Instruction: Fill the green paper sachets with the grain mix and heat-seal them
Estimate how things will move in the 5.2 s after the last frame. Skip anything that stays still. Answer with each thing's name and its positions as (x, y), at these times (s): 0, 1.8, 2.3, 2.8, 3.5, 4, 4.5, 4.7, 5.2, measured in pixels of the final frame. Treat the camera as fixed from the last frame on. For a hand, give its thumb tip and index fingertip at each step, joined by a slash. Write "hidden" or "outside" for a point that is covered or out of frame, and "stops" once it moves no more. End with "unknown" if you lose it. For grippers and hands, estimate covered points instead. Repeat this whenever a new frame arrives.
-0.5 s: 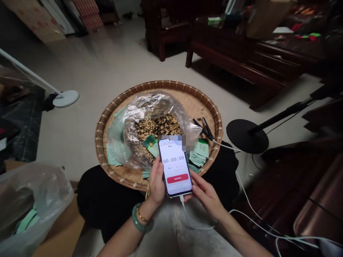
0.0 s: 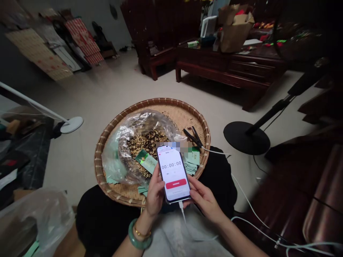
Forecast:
smartphone with white cable: (173, 173) (273, 143) hidden hidden hidden hidden hidden hidden hidden
green paper sachet: (147, 161) (147, 161) (147, 161) (147, 161) (146, 159) (142, 164) (145, 166) (146, 170) (149, 159)
right hand: (191, 192)/(183, 174) (275, 162)/(274, 154) unknown

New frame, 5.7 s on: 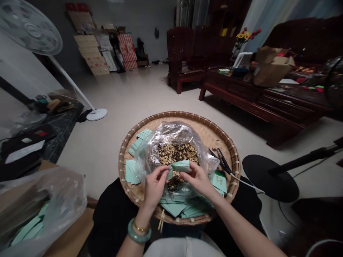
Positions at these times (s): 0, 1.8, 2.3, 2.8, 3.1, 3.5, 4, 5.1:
green paper sachet: (178, 168) (179, 178) (182, 188) (181, 191) (179, 192) (184, 187) (178, 187) (168, 174)
clear plastic bag of green sachets: (40, 211) hidden (73, 224) (77, 223) (79, 222) (96, 195) stops
open cardboard box: (54, 223) hidden (78, 224) (80, 219) (82, 217) (94, 188) stops
right hand: (181, 172)/(178, 167) (185, 177)/(184, 178) (189, 187)/(187, 187) (189, 189)/(186, 191) (187, 189)/(183, 192) (184, 196)/(183, 204) (190, 186)/(182, 186) (184, 161)/(180, 156)

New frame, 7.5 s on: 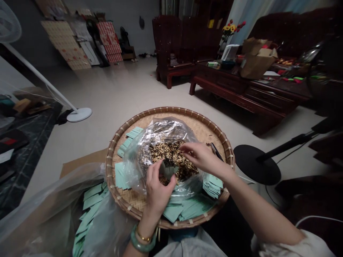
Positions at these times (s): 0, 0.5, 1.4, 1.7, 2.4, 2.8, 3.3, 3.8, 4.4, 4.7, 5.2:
green paper sachet: (167, 173) (166, 173) (166, 171) (167, 171) (168, 171) (168, 170) (169, 172) (169, 172) (171, 166) (177, 175) (167, 180)
left hand: (170, 174)/(164, 159) (169, 175)/(163, 161) (171, 173)/(163, 158) (170, 174)/(163, 159) (172, 174)/(165, 159) (170, 174)/(163, 159) (171, 175)/(166, 160) (171, 175)/(165, 159) (171, 178)/(166, 161) (172, 186)/(174, 172) (171, 183)/(165, 169)
right hand: (183, 156)/(176, 152) (180, 162)/(175, 157) (176, 165)/(164, 156) (174, 165)/(164, 164) (170, 166)/(161, 164) (174, 158)/(166, 145) (171, 149)/(163, 154) (177, 173)/(168, 161) (177, 164)/(177, 169) (179, 178)/(183, 175) (163, 177)/(167, 181)

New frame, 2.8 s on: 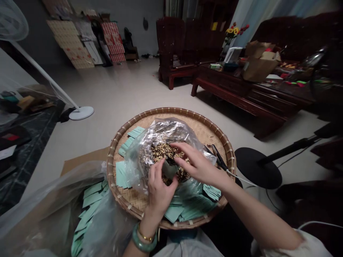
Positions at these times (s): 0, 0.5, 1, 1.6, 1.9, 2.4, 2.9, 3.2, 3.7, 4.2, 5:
green paper sachet: (170, 170) (171, 171) (171, 172) (173, 166) (179, 175) (169, 180) (168, 179) (167, 180) (166, 180) (166, 179) (164, 195)
left hand: (172, 174)/(165, 158) (172, 174)/(168, 159) (173, 175)/(167, 159) (173, 178)/(168, 161) (173, 186)/(176, 172) (173, 182)/(167, 168) (170, 180)/(162, 167) (170, 181)/(162, 170) (169, 181)/(161, 169) (169, 180)/(161, 168) (170, 190)/(160, 179)
right hand: (176, 158)/(169, 144) (174, 149)/(166, 153) (180, 173)/(171, 161) (179, 164)/(180, 169) (181, 178)/(185, 175) (165, 177)/(168, 180) (172, 159)/(170, 166) (164, 149)/(161, 145) (167, 150)/(163, 150) (175, 162)/(170, 161) (179, 192)/(171, 191)

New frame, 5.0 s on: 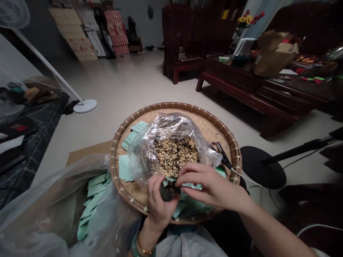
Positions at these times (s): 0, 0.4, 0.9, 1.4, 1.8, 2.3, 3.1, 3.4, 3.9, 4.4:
green paper sachet: (168, 191) (169, 187) (169, 184) (168, 181) (170, 175) (169, 180) (170, 186) (172, 185) (173, 172) (177, 170)
left hand: (173, 186)/(164, 175) (172, 184)/(164, 172) (172, 181)/(165, 170) (172, 180)/(163, 167) (174, 176)/(163, 162) (174, 179)/(164, 165) (173, 183)/(166, 171) (175, 183)/(168, 171) (176, 174)/(167, 159) (177, 173)/(169, 157)
right hand: (184, 189)/(175, 189) (179, 152)/(173, 152) (166, 151)/(164, 143) (171, 147)/(167, 146) (175, 164)/(168, 162) (178, 172)/(171, 162) (188, 163)/(182, 161) (184, 184)/(182, 184) (190, 150)/(185, 146) (183, 163)/(181, 165)

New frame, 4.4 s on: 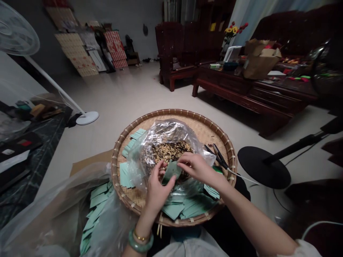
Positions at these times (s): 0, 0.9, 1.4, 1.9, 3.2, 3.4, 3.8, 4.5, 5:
green paper sachet: (172, 172) (175, 178) (177, 175) (175, 176) (174, 189) (176, 187) (177, 186) (166, 190) (164, 189)
black handheld heat sealer: (218, 156) (218, 156) (218, 156) (213, 148) (185, 166) (187, 172) (200, 196) (187, 209) (182, 208)
left hand: (173, 175)/(165, 161) (176, 169)/(179, 170) (184, 172)/(182, 170) (182, 177)/(180, 170) (180, 196)/(180, 187) (183, 194)/(182, 185) (185, 194)/(182, 184) (174, 199)/(170, 190) (172, 198)/(169, 189)
right hand: (178, 164)/(176, 167) (178, 168)/(177, 160) (202, 148)/(198, 144) (212, 151)/(214, 145) (189, 175)/(182, 165) (190, 181)/(184, 168) (212, 216)/(210, 199) (197, 227)/(199, 215) (191, 228)/(198, 214)

